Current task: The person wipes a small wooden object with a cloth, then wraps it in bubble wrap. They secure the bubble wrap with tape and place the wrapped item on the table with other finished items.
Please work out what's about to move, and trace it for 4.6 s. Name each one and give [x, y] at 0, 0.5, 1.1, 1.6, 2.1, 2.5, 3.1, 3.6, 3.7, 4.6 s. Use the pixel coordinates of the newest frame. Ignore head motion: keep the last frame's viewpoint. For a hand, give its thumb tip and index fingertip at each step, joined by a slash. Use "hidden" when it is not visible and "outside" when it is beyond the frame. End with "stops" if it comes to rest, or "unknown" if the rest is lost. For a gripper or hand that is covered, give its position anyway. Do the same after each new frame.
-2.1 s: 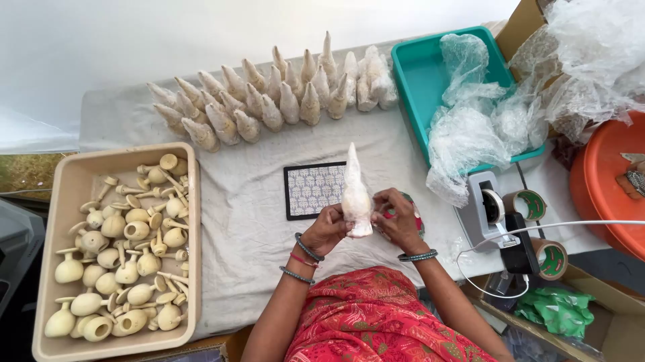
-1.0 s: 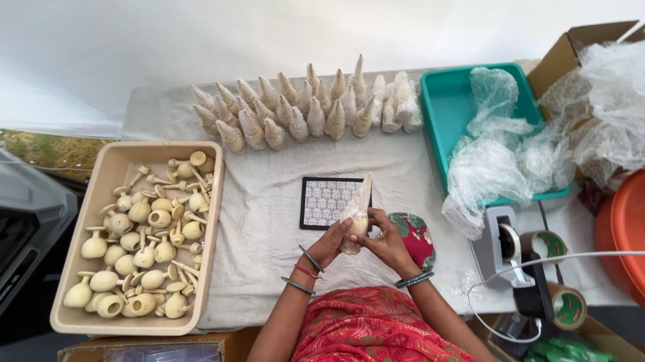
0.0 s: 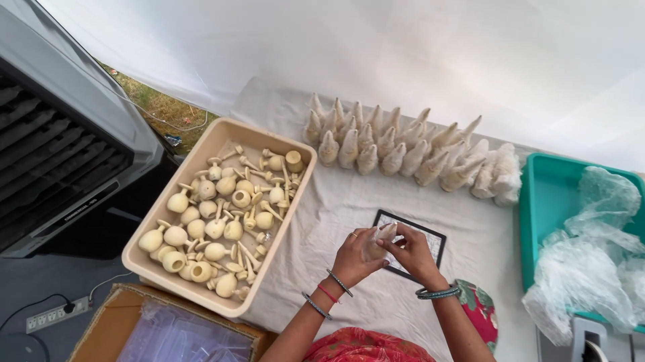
bubble-wrapped cone-shaped wooden item: [377, 241] [289, 124] [300, 120] [302, 128] [307, 121] stops
red and green floral cloth: [478, 312] [478, 312] [478, 312] [478, 312] [478, 312] [478, 312] [478, 312] [478, 312] [478, 312] [470, 301]
left hand: [387, 264]/[375, 229] [300, 136]/[285, 127] [307, 130]/[294, 120] [303, 141]/[290, 112] [330, 197]/[331, 207] [358, 279]/[351, 261] [347, 287]/[342, 275] [248, 268]/[244, 261] [229, 256]/[226, 251] [260, 196]/[239, 188]
right hand: [380, 242]/[382, 232] [402, 246]/[408, 233] [414, 291]/[421, 287] [413, 282]/[417, 278] [420, 284]/[421, 283] [462, 302]/[470, 291] [551, 271]/[577, 266] [534, 278]/[541, 270] [493, 291]/[502, 282] [465, 318]/[475, 305]

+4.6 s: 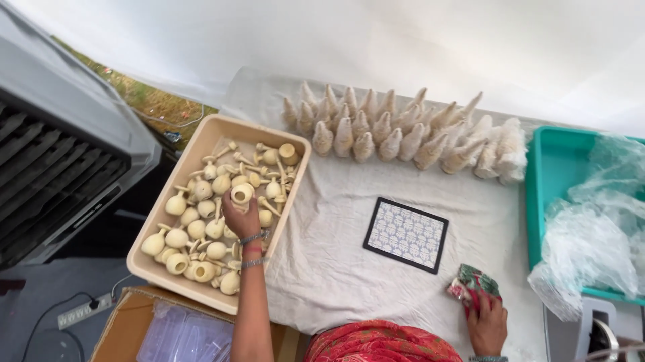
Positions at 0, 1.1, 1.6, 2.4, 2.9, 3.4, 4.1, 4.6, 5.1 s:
red and green floral cloth: [475, 287] [448, 239] [465, 238] [477, 247] [469, 244] [460, 227] [448, 247] [454, 240] [448, 249]
small wooden goblet-shaped pot: [242, 194] [431, 231] [428, 221] [449, 235] [457, 250] [440, 225] [435, 231] [433, 232] [439, 230]
left hand: [255, 195]/[233, 189] [438, 244]/[428, 224] [435, 225]/[426, 213] [458, 249]/[446, 213] [460, 265]/[450, 207] [450, 229]/[447, 218] [426, 216]/[427, 202] [429, 231]/[433, 214] [435, 229]/[442, 214]
right hand: [470, 304]/[480, 291] [431, 247]/[446, 235] [457, 254]/[465, 242] [466, 251]/[468, 245] [471, 233]/[463, 225] [461, 220]/[457, 214] [428, 248]/[431, 228] [446, 241]/[447, 236] [430, 251]/[441, 236]

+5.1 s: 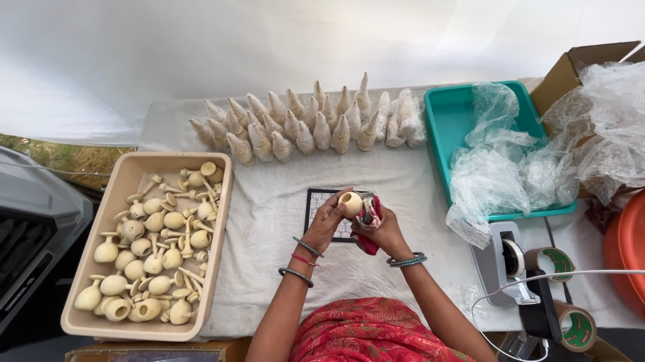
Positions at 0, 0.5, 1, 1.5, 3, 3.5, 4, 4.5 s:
red and green floral cloth: [369, 219] [380, 205] [355, 196] [370, 203] [362, 221] [378, 233] [384, 240] [380, 253]
small wooden goblet-shaped pot: [351, 204] [349, 200] [351, 212] [353, 211] [351, 216] [357, 209] [360, 225] [346, 212]
left hand: [344, 204]/[353, 189] [361, 210]/[348, 187] [359, 215]/[356, 199] [363, 221]/[339, 179] [355, 226]/[352, 197] [359, 223]/[354, 198] [359, 225]/[366, 214] [338, 207]/[343, 203]
right hand: [352, 226]/[360, 209] [369, 212]/[371, 206] [354, 201]/[355, 185] [363, 201]/[362, 201] [357, 225]/[362, 207] [368, 233]/[371, 214] [376, 243]/[373, 233] [367, 254]/[370, 219]

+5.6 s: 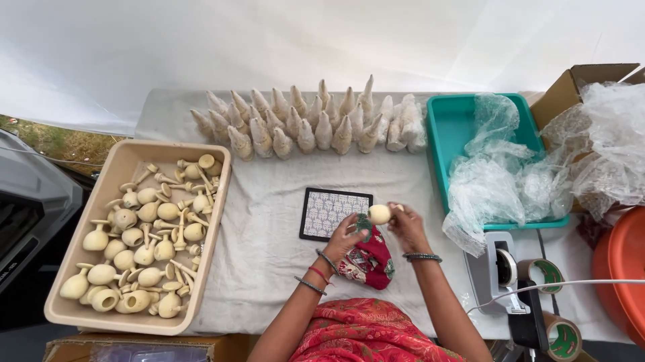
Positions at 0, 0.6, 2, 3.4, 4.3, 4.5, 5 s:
red and green floral cloth: [367, 258] [364, 251] [383, 215] [369, 242] [358, 226] [361, 237] [364, 243]
small wooden goblet-shaped pot: [380, 214] [342, 208] [352, 210] [349, 216] [348, 213] [351, 216] [351, 219]
left hand: [365, 232]/[357, 213] [350, 211]/[339, 197] [358, 222]/[350, 191] [357, 231]/[347, 202] [350, 224]/[348, 199] [345, 226]/[351, 203] [349, 229]/[356, 210]
right hand: [392, 208]/[391, 204] [372, 259]/[370, 247] [370, 218]/[378, 195] [372, 240]/[383, 224] [360, 224]/[362, 213] [360, 244]/[358, 219] [364, 238]/[358, 219]

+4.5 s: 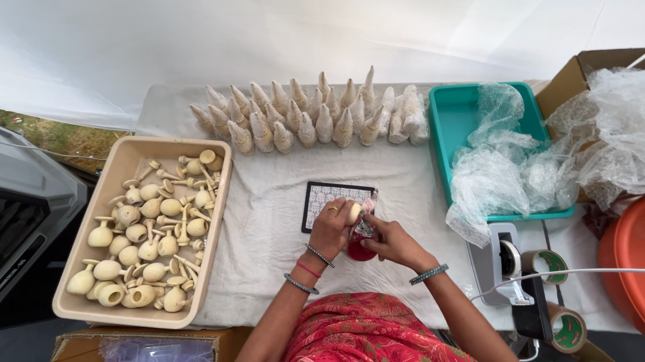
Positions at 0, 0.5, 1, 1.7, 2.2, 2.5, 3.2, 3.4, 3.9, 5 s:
red and green floral cloth: [363, 234] [366, 240] [365, 240] [380, 208] [372, 251] [356, 265] [358, 267] [358, 267] [358, 267] [365, 210]
small wooden goblet-shaped pot: [353, 213] [353, 216] [363, 207] [365, 207] [364, 210] [358, 207] [420, 214] [422, 212] [401, 212] [348, 206]
left hand: [347, 223]/[352, 200] [351, 226]/[358, 207] [359, 216]/[362, 193] [371, 221]/[365, 196] [373, 222]/[365, 198] [364, 222]/[360, 193] [350, 231]/[341, 206] [343, 234]/[335, 212] [363, 241]/[354, 211] [358, 213]/[347, 196]
right hand: [362, 241]/[360, 216] [366, 235]/[360, 217] [367, 224]/[364, 216] [366, 230]/[376, 207] [358, 231]/[368, 217] [366, 255]/[367, 250] [422, 215]/[427, 199] [424, 218]/[427, 200] [415, 207]/[409, 206] [369, 225]/[367, 213]

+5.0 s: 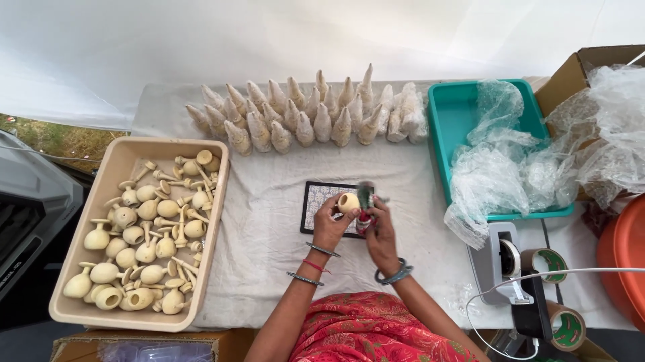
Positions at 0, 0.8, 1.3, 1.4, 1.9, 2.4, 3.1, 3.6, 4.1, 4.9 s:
red and green floral cloth: [366, 208] [358, 234] [369, 256] [372, 254] [394, 223] [405, 224] [405, 224] [405, 224] [405, 224] [358, 215]
thin wooden spindle lid: [163, 176] [163, 176] [163, 176] [163, 176] [163, 176] [163, 176] [163, 176] hidden hidden [331, 211]
left hand: [358, 211]/[346, 194] [351, 217]/[341, 189] [352, 207]/[348, 183] [351, 208]/[348, 180] [299, 256]/[291, 245] [185, 254]/[184, 251] [200, 240]/[196, 238] [176, 185]/[170, 173] [172, 190]/[174, 185] [341, 216]/[340, 215]
right hand: [370, 224]/[367, 211] [369, 213]/[372, 212] [375, 248]/[376, 241] [380, 244]/[380, 238] [379, 234]/[386, 212] [393, 227]/[402, 211] [392, 232]/[401, 215] [392, 232]/[403, 215] [396, 233]/[407, 215] [355, 233]/[357, 209]

